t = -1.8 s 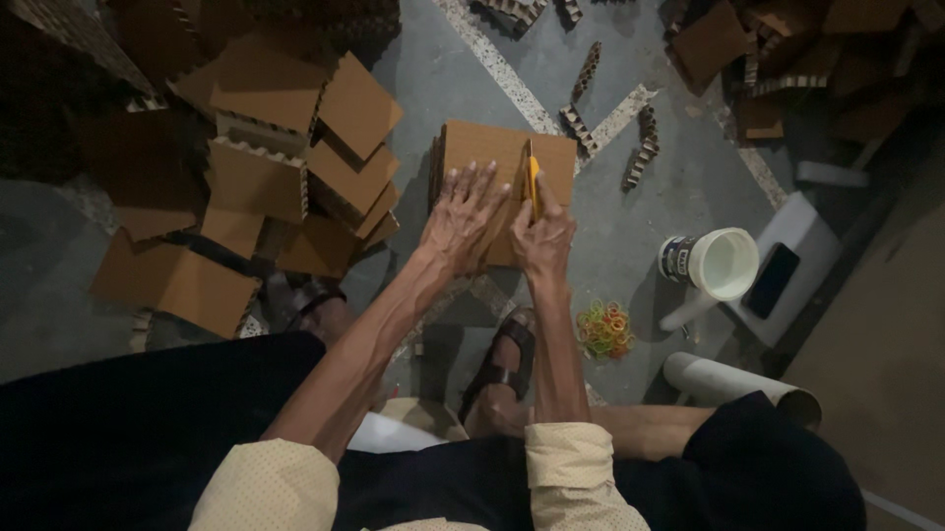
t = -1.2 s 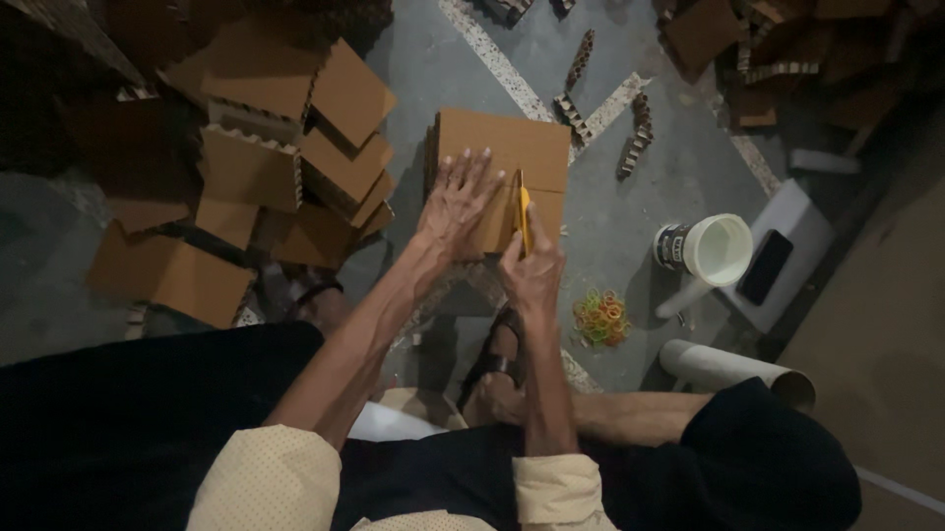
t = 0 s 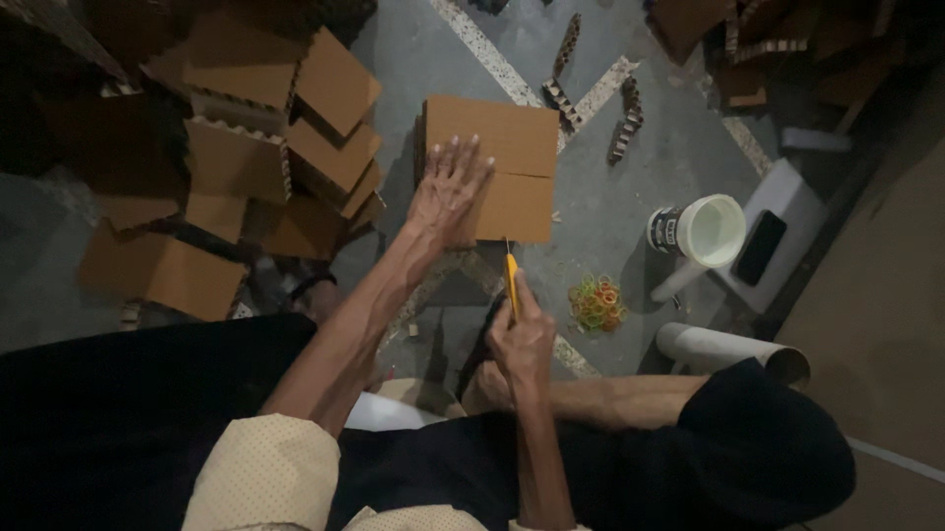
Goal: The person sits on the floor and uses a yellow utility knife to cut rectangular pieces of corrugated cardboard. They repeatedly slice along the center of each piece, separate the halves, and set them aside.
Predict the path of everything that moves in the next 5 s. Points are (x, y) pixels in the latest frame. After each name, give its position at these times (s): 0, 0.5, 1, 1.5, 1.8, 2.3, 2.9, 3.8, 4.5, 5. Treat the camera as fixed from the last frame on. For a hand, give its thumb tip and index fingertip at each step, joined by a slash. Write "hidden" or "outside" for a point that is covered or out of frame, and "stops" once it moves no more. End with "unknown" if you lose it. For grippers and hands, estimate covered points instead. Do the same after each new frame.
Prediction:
yellow utility knife: (512, 277) (565, 354) (696, 451) (540, 149) (522, 135) (519, 133) (518, 128) (514, 205) (500, 275) (561, 245)
left hand: (462, 230)/(490, 158) (467, 247)/(491, 160) (469, 246)/(492, 158) (465, 219)/(492, 155) (463, 230)/(489, 156) (460, 229)/(492, 157) (462, 233)/(491, 157) (461, 228)/(488, 157) (466, 239)/(491, 161) (468, 249)/(492, 163)
right hand: (510, 309)/(522, 276) (467, 384)/(450, 348) (467, 352)/(441, 325) (529, 171)/(533, 161) (518, 156)/(532, 126) (518, 156)/(530, 127) (519, 149)/(513, 134) (516, 220)/(514, 228) (493, 287)/(513, 255) (538, 235)/(547, 248)

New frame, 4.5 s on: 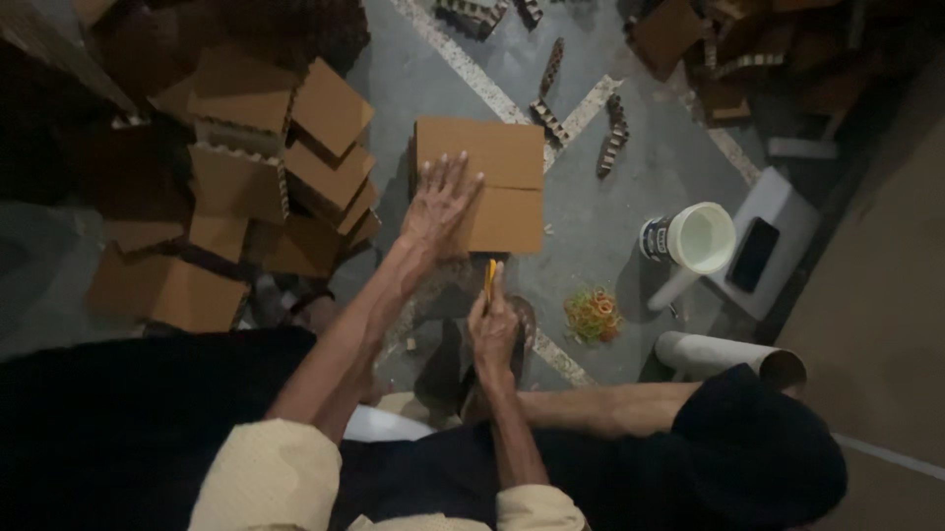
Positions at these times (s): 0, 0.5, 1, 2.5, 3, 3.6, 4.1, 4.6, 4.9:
yellow utility knife: (490, 282) (549, 250) (551, 273) (577, 264) (598, 262) (532, 274) (582, 260) (566, 268) (554, 251)
rectangular cardboard piece: (480, 220) (480, 220) (491, 221) (479, 259) (406, 212) (145, 193) stops
rectangular cardboard piece: (480, 153) (480, 153) (480, 153) (480, 153) (480, 153) (498, 149) (527, 204) (496, 232) (492, 238)
left hand: (457, 249)/(478, 172) (458, 257)/(478, 173) (481, 272)/(473, 179) (490, 255)/(488, 227) (398, 205)/(391, 163) (483, 184)/(488, 88) (517, 236)/(517, 143) (522, 213)/(509, 195) (526, 217)/(506, 208)
right hand: (484, 293)/(502, 262) (526, 242)/(536, 254) (554, 231)/(551, 234) (585, 231)/(576, 239) (596, 228)/(611, 208) (523, 248)/(517, 249) (592, 219)/(573, 235) (558, 230)/(549, 235) (531, 230)/(541, 218)

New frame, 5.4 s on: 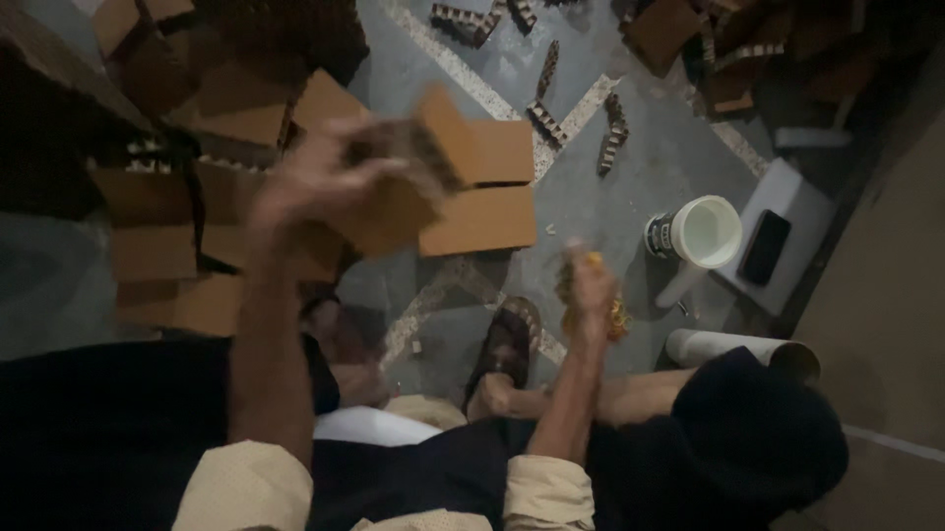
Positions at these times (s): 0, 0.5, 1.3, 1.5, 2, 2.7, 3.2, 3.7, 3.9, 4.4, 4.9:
yellow utility knife: (588, 283) (556, 231) (551, 168) (538, 174) (532, 168) (531, 173) (532, 175) (535, 179) (544, 178) (477, 154) (471, 146)
rectangular cardboard piece: (406, 177) (139, 110) stops
rectangular cardboard piece: (478, 220) (478, 220) (478, 220) (478, 220) (478, 220) (460, 210) stops
rectangular cardboard piece: (480, 152) (480, 152) (463, 109) (457, 128) (457, 146) stops
left hand: (399, 170)/(400, 132) (324, 99)/(314, 78) (399, 114)/(389, 136) (409, 146)/(393, 142) (411, 164)/(394, 148) (446, 273)/(448, 167) (450, 271)/(450, 170) (452, 231)/(456, 168) (449, 236)/(453, 168) (451, 244)/(453, 168) (464, 244)/(455, 167)
right hand: (576, 247)/(570, 261) (549, 187)/(549, 194) (548, 118)/(537, 131) (513, 147)/(524, 140) (504, 167)/(523, 159) (505, 170)/(521, 161) (505, 173)/(522, 162) (510, 177)/(527, 168) (522, 177)/(541, 161) (477, 162)/(478, 151) (474, 152)/(472, 136)

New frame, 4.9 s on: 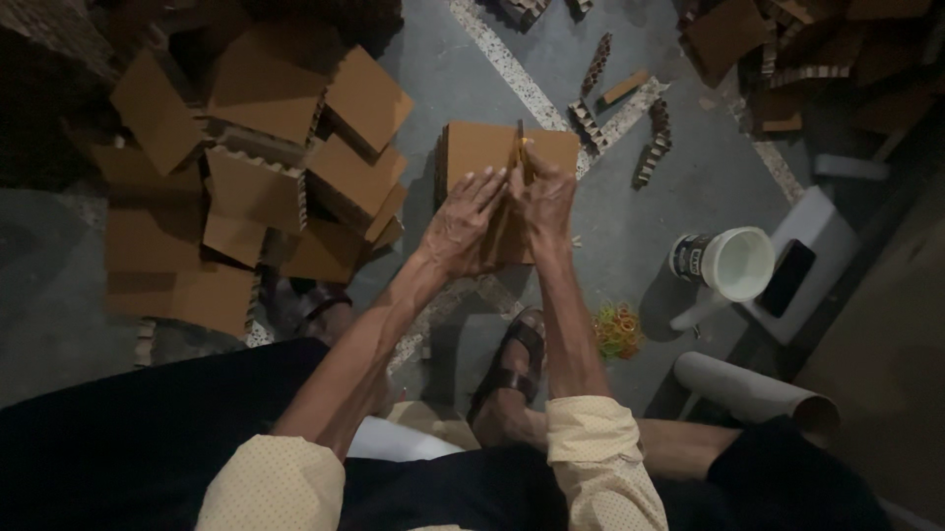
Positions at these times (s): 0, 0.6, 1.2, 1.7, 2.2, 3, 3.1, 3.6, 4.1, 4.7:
yellow utility knife: (521, 159) (521, 163) (517, 205) (511, 298) (513, 318) (533, 182) stops
right hand: (523, 166)/(523, 148) (521, 165)/(530, 141) (525, 217)/(526, 197) (505, 309)/(517, 281) (510, 328)/(522, 294) (532, 200)/(546, 165) (531, 199)/(544, 164) stops

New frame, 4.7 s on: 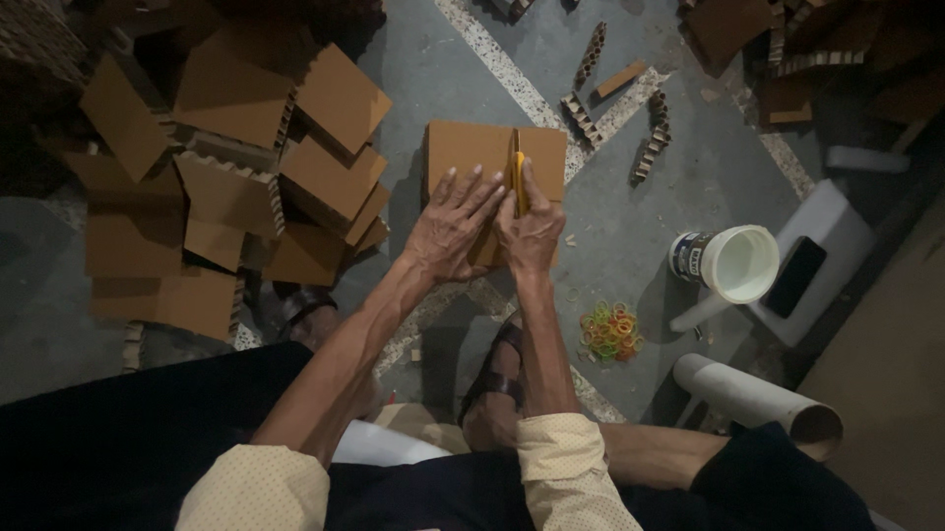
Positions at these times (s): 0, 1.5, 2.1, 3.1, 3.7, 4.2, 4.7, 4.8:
yellow utility knife: (520, 177) (518, 226) (515, 286) (528, 186) (523, 159) (523, 157) (520, 214) (521, 243)
right hand: (521, 194)/(528, 159) (515, 248)/(525, 212) (513, 308)/(524, 269) (524, 200)/(542, 167) (524, 176)/(531, 146) (527, 177)/(531, 143) (524, 230)/(530, 200) (524, 257)/(529, 228)

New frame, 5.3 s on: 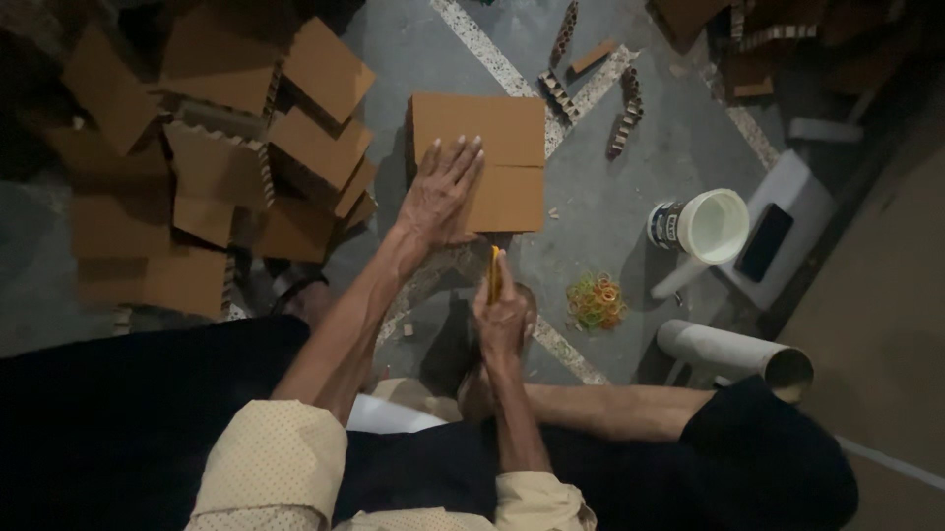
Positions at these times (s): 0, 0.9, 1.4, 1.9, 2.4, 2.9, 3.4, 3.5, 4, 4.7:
yellow utility knife: (495, 273) (492, 134) (492, 144) (498, 273) (548, 267) (565, 267) (557, 249) (560, 246) (555, 252) (588, 264)
rectangular cardboard piece: (478, 199) (478, 199) (478, 199) (478, 199) (494, 203) (504, 233) (500, 246) (500, 250) (499, 249) (488, 242)
left hand: (473, 241)/(477, 153) (471, 220)/(474, 149) (468, 226)/(475, 145) (470, 240)/(476, 144) (477, 245)/(475, 158) (509, 229)/(501, 205) (517, 217)/(506, 213) (515, 222)/(509, 216) (512, 245)/(515, 223) (481, 223)/(486, 180)
right hand: (488, 285)/(504, 253) (487, 151)/(502, 117) (497, 162)/(498, 138) (496, 292)/(504, 258) (551, 228)/(544, 241) (569, 230)/(545, 234) (531, 233)/(535, 224) (525, 232)/(537, 223) (534, 224)/(543, 232) (567, 270)/(575, 285)

